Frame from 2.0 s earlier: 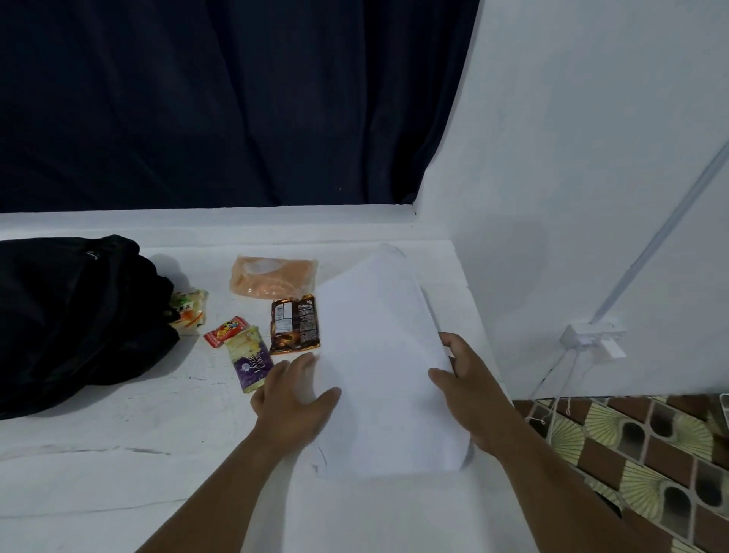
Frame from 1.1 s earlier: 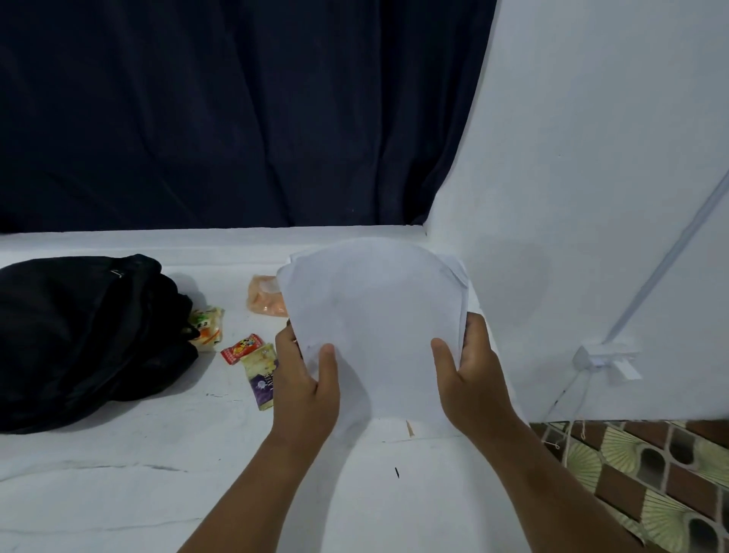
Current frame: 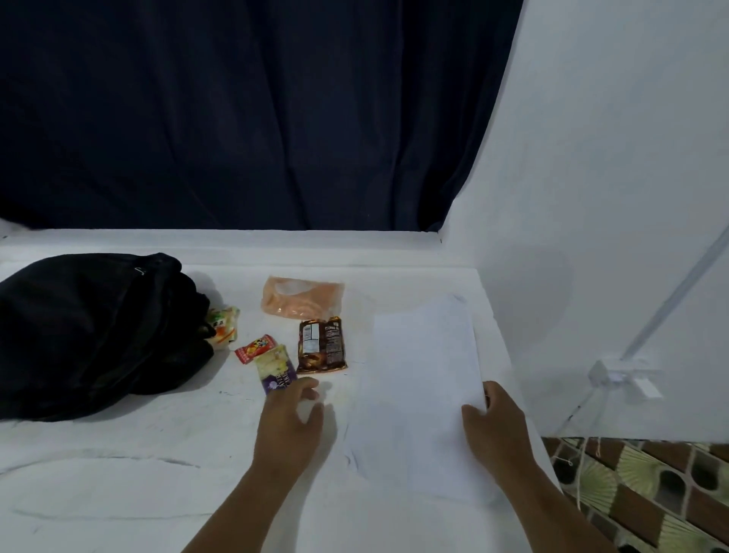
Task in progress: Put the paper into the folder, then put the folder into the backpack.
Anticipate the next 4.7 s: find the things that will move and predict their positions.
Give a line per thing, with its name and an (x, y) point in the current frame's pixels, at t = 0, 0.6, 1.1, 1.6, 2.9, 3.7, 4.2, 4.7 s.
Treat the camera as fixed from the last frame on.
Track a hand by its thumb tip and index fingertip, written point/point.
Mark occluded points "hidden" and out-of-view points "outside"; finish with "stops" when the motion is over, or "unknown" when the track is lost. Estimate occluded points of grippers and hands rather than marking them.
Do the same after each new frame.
stack of white papers: (417, 399) (376, 402) (391, 377) stops
black backpack: (93, 333) (93, 333) (93, 333) (93, 333) (80, 307) (153, 298) (176, 298) (188, 311)
left hand: (319, 407)/(317, 388) (312, 412)/(310, 392) (193, 417)/(192, 400) outside outside outside outside outside
right hand: (473, 411)/(467, 403) (420, 397)/(437, 361) (283, 385)/(286, 344) (21, 404)/(13, 372) (12, 336)/outside (54, 267)/(38, 257) (42, 284)/(27, 275) outside

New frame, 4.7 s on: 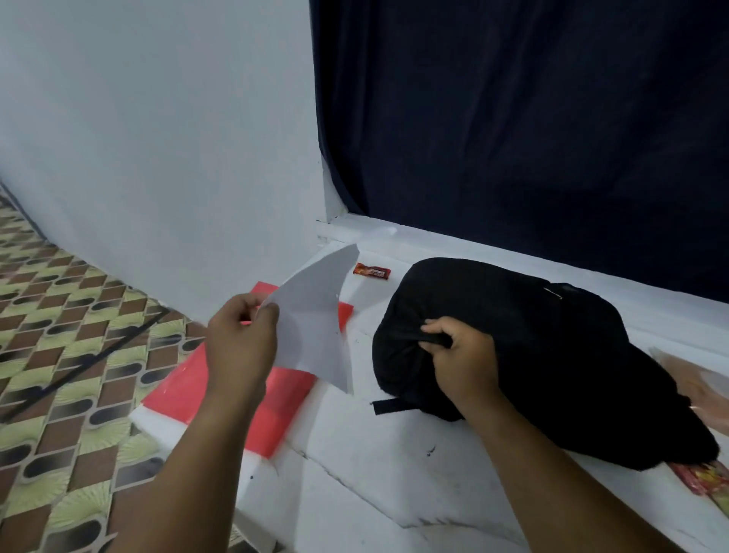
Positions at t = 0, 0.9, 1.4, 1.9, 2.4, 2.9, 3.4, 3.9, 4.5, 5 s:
single white paper sheet: (313, 319) outside outside outside outside hidden hidden hidden hidden hidden
black backpack: (530, 356) (422, 333) stops
left hand: (273, 308)/(280, 306) outside outside outside outside outside outside outside outside outside
right hand: (426, 348)/(421, 333) outside/(699, 415) outside outside outside outside outside outside outside outside

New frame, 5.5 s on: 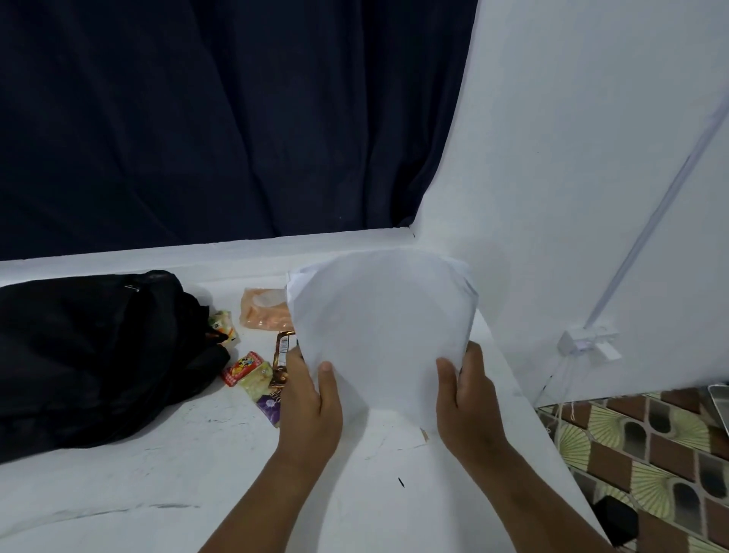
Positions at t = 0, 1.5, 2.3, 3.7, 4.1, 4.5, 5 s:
stack of white papers: (383, 333) outside outside (337, 295) (475, 321) (473, 358) (495, 365)
red plastic folder: hidden outside outside (15, 322) (282, 389) (378, 422) (349, 432)
left hand: (326, 361)/(320, 343) outside outside (32, 378)/(66, 371) (370, 449)/(356, 421) (374, 436)/(362, 402) (381, 463)/(382, 438)
right hand: (442, 359)/(444, 354) (60, 479)/(46, 460) outside (344, 350)/(338, 339) (501, 363)/(497, 350) (514, 393)/(511, 389) (526, 418)/(525, 395)

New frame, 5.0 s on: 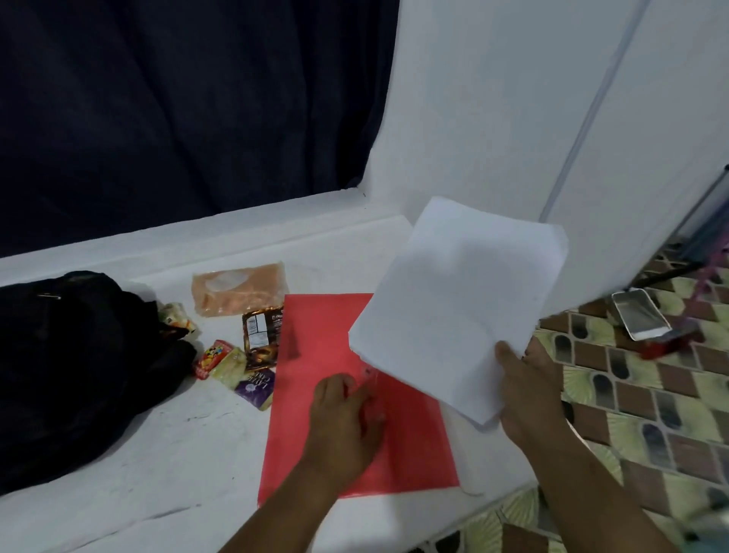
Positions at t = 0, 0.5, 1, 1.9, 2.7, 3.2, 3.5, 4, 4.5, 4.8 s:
stack of white papers: (465, 306) (505, 321) (437, 298) (494, 321) (475, 352) (439, 369) (429, 374) (397, 379) (424, 375) (401, 381)
red plastic folder: (347, 393) (351, 404) (389, 411) (421, 391) (413, 390) (430, 385) (420, 384) (392, 388) (419, 384) (412, 384)
left hand: (378, 416)/(374, 393) (386, 414)/(401, 391) (456, 435)/(472, 404) (407, 408)/(409, 391) (435, 406)/(433, 384) (447, 405)/(435, 384) (356, 400)/(338, 389) (305, 442)/(307, 426) (339, 436)/(322, 411) (334, 434)/(316, 403)
right hand: (501, 345)/(498, 326) (541, 366)/(537, 349) (481, 328)/(478, 313) (537, 346)/(533, 328) (521, 347)/(507, 329) (471, 366)/(456, 351) (468, 365)/(459, 353) (443, 362)/(436, 358) (478, 351)/(475, 346) (459, 359)/(452, 343)

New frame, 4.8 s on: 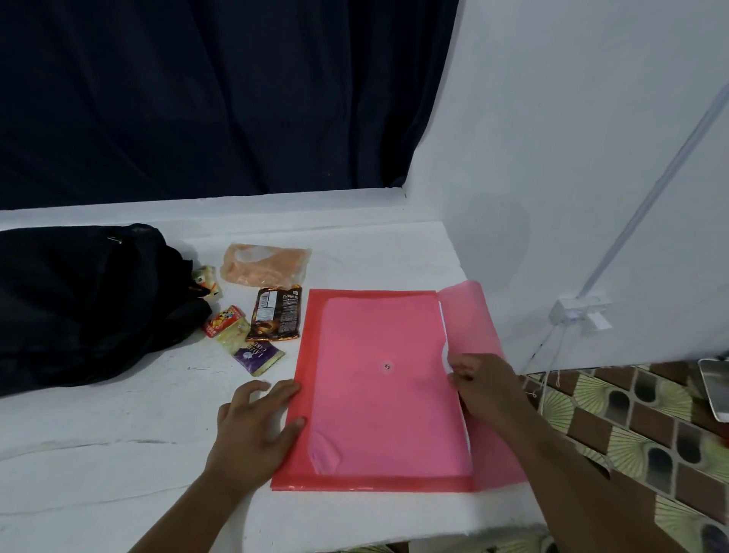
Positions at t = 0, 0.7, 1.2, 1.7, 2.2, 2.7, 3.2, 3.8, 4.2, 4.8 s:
red plastic folder: (382, 388) (378, 389) (376, 392) (378, 400) (400, 408) (379, 421) (380, 415) (375, 410) stops
left hand: (301, 416)/(297, 384) (302, 414)/(297, 382) (312, 427)/(299, 398) (294, 422)/(307, 412) (316, 401)/(319, 381) (341, 379)/(345, 350) stops
right hand: (449, 378)/(448, 360) (455, 370)/(437, 366) (444, 347)/(439, 314) (406, 400)/(426, 364) (421, 381)/(423, 352) (399, 378)/(400, 367) (382, 357)/(391, 353) (375, 349)/(395, 337) (391, 346)/(397, 328) (402, 351)/(398, 357)

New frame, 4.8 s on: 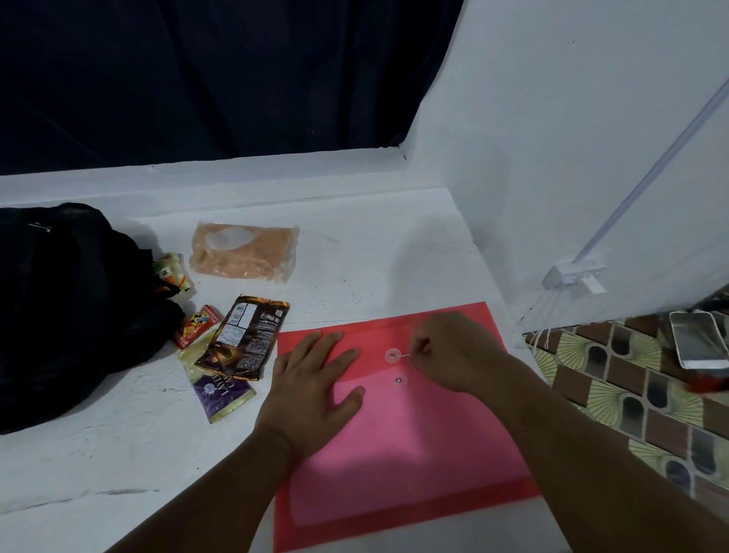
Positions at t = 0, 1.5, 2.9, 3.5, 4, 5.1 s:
left hand: (360, 392)/(356, 351) (359, 391)/(355, 354) (359, 391)/(354, 352) (354, 396)/(379, 365) (360, 402)/(389, 373) (360, 393)/(374, 359)
right hand: (424, 355)/(419, 361) (398, 391)/(395, 406) (379, 358)/(392, 343) (378, 356)/(403, 343) (377, 359)/(402, 342) (416, 357)/(415, 363)

